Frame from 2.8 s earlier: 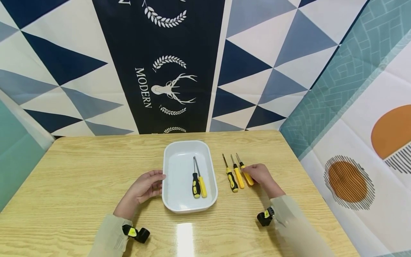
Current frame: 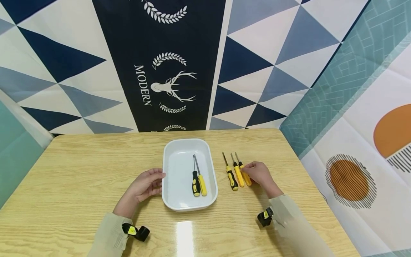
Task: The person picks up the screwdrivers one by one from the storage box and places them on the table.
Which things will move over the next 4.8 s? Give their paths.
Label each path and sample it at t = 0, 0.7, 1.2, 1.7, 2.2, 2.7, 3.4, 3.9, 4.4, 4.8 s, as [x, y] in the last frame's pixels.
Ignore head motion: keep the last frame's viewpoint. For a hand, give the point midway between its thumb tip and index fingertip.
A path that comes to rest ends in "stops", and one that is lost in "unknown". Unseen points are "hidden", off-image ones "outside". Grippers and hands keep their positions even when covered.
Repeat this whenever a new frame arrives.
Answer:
left hand: [173, 174] [172, 174] [172, 174] [167, 172] [160, 170] [159, 168] [165, 166] [170, 165] [178, 166] [185, 168]
right hand: [250, 170] [250, 166] [249, 162] [242, 162] [233, 161] [225, 161] [221, 161] [218, 162] stops

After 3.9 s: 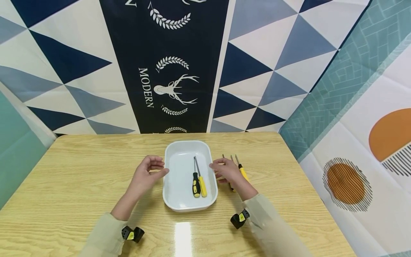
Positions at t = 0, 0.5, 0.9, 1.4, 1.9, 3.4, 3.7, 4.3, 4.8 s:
left hand: [171, 165] [179, 166] [186, 168] [192, 168] [199, 173] [204, 179] [204, 179] stops

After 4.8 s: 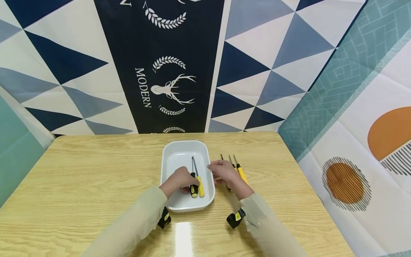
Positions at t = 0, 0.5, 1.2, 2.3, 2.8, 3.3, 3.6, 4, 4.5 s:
black-handled screwdriver with yellow accents: [193, 177] [193, 177] [190, 171] [176, 161] [169, 163] [162, 164] [158, 164] [152, 165] [144, 167]
left hand: [201, 183] [201, 182] [198, 177] [184, 166] [177, 169] [169, 168] [164, 167] [158, 167] [150, 170]

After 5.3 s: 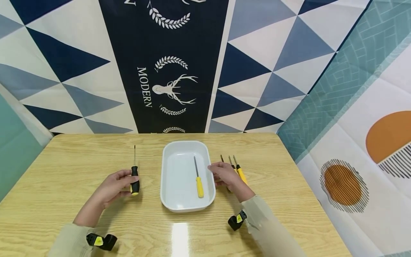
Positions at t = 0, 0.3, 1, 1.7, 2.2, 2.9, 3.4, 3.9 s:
black-handled screwdriver with yellow accents: [135, 171] [133, 174] [128, 179] [126, 181] stops
left hand: [141, 174] [140, 177] [136, 183] [133, 184] stops

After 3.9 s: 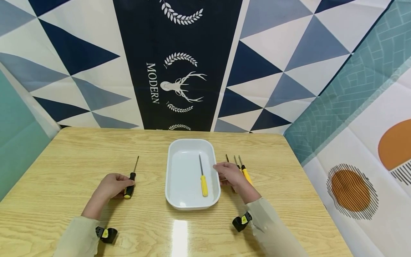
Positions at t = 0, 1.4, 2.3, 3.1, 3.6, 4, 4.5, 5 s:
left hand: [138, 182] [137, 182] [139, 169] [152, 164] [162, 163] [174, 164] [190, 166] [196, 169]

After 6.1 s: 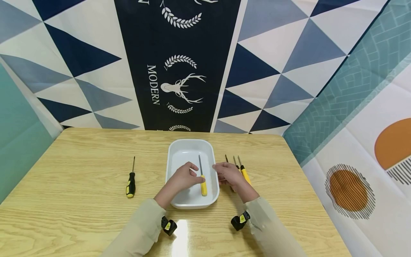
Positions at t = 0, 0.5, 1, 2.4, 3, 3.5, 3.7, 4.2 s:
slim all-yellow-handled screwdriver: [202, 176] [202, 176] [202, 176] [204, 177] [202, 175] [202, 170] [202, 169] [199, 167]

